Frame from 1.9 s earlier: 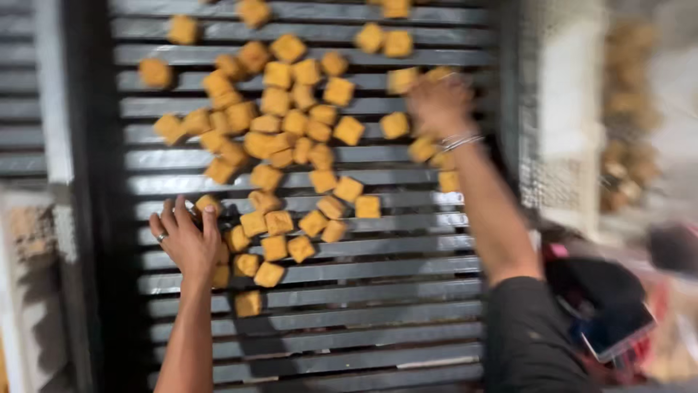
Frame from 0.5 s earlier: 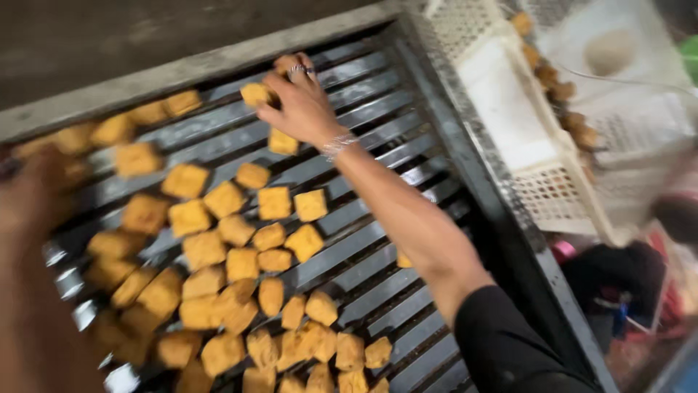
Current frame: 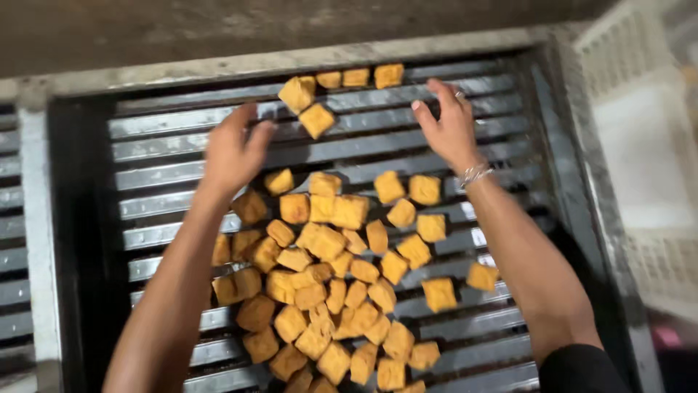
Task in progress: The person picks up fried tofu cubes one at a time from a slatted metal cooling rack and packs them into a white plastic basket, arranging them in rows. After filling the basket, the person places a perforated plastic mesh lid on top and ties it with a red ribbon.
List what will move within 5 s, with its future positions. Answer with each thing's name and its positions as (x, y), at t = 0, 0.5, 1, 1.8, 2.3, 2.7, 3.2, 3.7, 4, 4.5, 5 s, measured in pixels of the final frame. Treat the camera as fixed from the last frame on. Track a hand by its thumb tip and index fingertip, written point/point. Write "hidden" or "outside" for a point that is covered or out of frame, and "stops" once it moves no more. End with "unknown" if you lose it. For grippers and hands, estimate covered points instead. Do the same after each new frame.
loose pile of fried tofu cubes: (333, 267) (324, 268) (320, 294) (310, 380) outside outside stops
left hand: (273, 124)/(260, 105) (324, 94)/(322, 85) (350, 195)/(346, 168) outside outside outside outside outside outside outside outside
right hand: (409, 110)/(421, 89) (392, 94)/(394, 77) (376, 225)/(378, 166) (415, 311)/(433, 268) (363, 390)/(364, 353) outside (435, 344)/(450, 333) outside/(421, 381) outside/(414, 383) outside outside/(349, 383)

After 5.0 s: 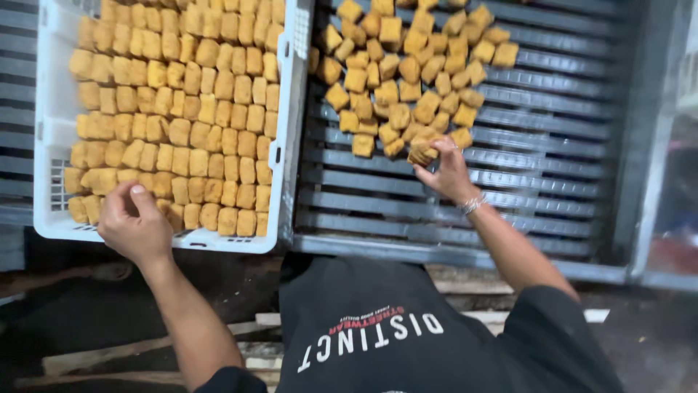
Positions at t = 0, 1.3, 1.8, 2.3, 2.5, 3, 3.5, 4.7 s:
white plastic basket of tofu rows: (172, 104) (175, 117) (175, 117) (175, 117) (175, 117) (175, 117) (179, 111) (172, 97)
handful of fried tofu cubes: (425, 148) outside outside outside outside outside outside hidden
left hand: (136, 190)/(136, 186) outside outside outside/(172, 1) outside (97, 66)/(64, 49) (86, 111)/(61, 98) (73, 136)/(46, 117)
right hand: (414, 162)/(433, 138) (210, 30)/outside (198, 28)/(203, 7) outside (433, 30)/(450, 18) (387, 129)/(413, 94) (413, 148)/(424, 132) (491, 188)/(502, 188)

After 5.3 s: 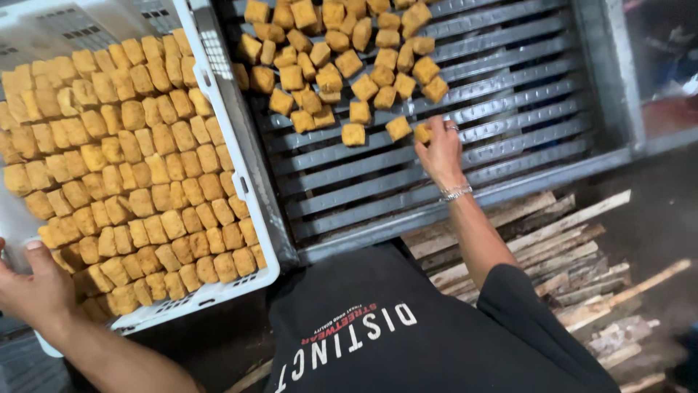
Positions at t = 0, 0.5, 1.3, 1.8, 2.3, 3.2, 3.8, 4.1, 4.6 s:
handful of fried tofu cubes: (424, 132) (438, 90) (410, 74) (415, 66) outside (154, 57) (149, 44) stops
handful of fried tofu cubes: hidden hidden hidden hidden hidden hidden (333, 88) (345, 122) (422, 46)
left hand: (36, 254)/(9, 250) (37, 269)/(24, 264) (35, 261)/(7, 254) (57, 260)/(31, 253) (53, 162)/(29, 150) (134, 63)/(133, 60) (113, 63)/(104, 54) (106, 73)/(102, 65) (109, 73)/(106, 65)
right hand: (413, 140)/(425, 122) (435, 106)/(451, 85) (398, 99)/(426, 62) (402, 94)/(426, 51) (290, 27)/outside (166, 59)/(161, 49) (342, 92)/(332, 81) (356, 130)/(350, 116) (423, 50)/(429, 36)

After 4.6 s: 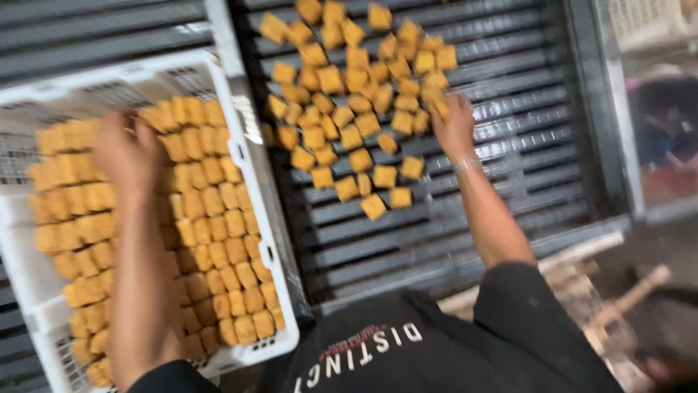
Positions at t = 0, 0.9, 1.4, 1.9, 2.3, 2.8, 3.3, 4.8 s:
handful of fried tofu cubes: (437, 104) (427, 139) (428, 141) (427, 142) (430, 145) (429, 154) (404, 165) (369, 130)
left hand: (137, 123)/(135, 115) (149, 100)/(139, 94) (148, 101)/(138, 97) (148, 101)/(138, 96) (143, 104)/(138, 98) (135, 122)/(134, 112) (133, 119)/(131, 111) (178, 123)/(161, 124)
right hand: (439, 108)/(445, 95) (415, 147)/(429, 134) (417, 149)/(433, 136) (419, 150)/(432, 137) (425, 150)/(438, 136) (427, 165)/(437, 148) (400, 177)/(407, 153) (356, 161)/(368, 125)

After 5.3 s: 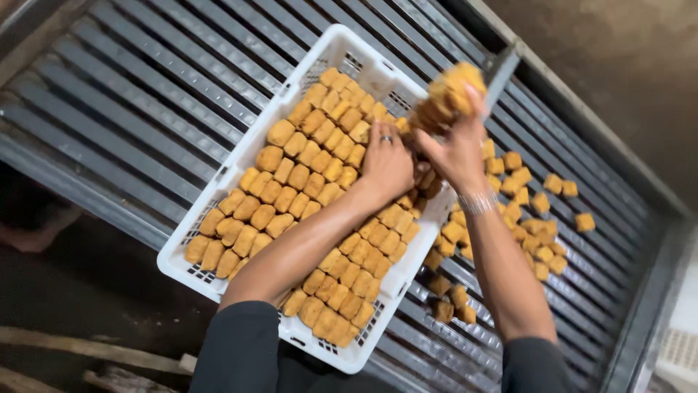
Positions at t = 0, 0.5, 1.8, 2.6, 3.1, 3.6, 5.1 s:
white plastic basket of tofu rows: (311, 202) (311, 202) (321, 195) (320, 181) (321, 202) (326, 206) (316, 196)
handful of fried tofu cubes: (447, 98) (375, 110) hidden hidden hidden hidden hidden
left hand: (423, 168)/(399, 148) (371, 97)/(361, 93) (254, 129)/(250, 108) (220, 135)/(215, 119) (247, 128)/(230, 108) (250, 127)/(234, 108) (240, 126)/(224, 104)
right hand: (419, 137)/(460, 94) (366, 112)/(366, 98) (479, 268)/(486, 252) (469, 280)/(477, 270) (445, 238)/(462, 223) (445, 253)/(461, 238) (443, 258)/(457, 244)

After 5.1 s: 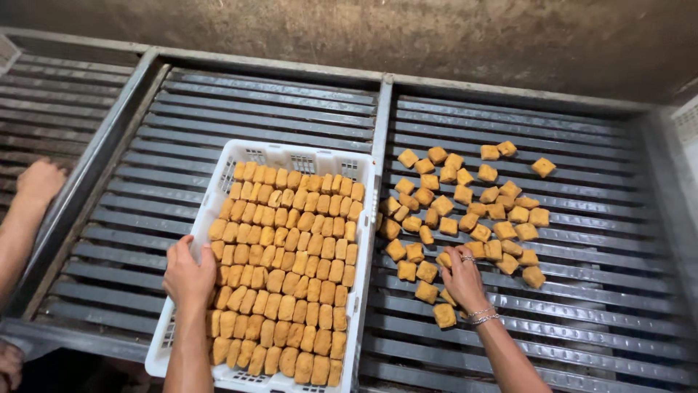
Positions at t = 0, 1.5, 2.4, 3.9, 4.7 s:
white plastic basket of tofu rows: (273, 267) (265, 253) (253, 261) (261, 260) (272, 253)
handful of fried tofu cubes: (446, 260) (564, 304) (452, 261) (461, 280) (411, 261)
left hand: (206, 245)/(190, 236) (193, 255)/(181, 243) (180, 271)/(171, 254) (195, 264)/(187, 252) (210, 251)/(199, 242)
right hand: (443, 268)/(447, 249) (551, 305)/(569, 307) (449, 277)/(458, 257) (451, 297)/(478, 262) (403, 290)/(428, 237)

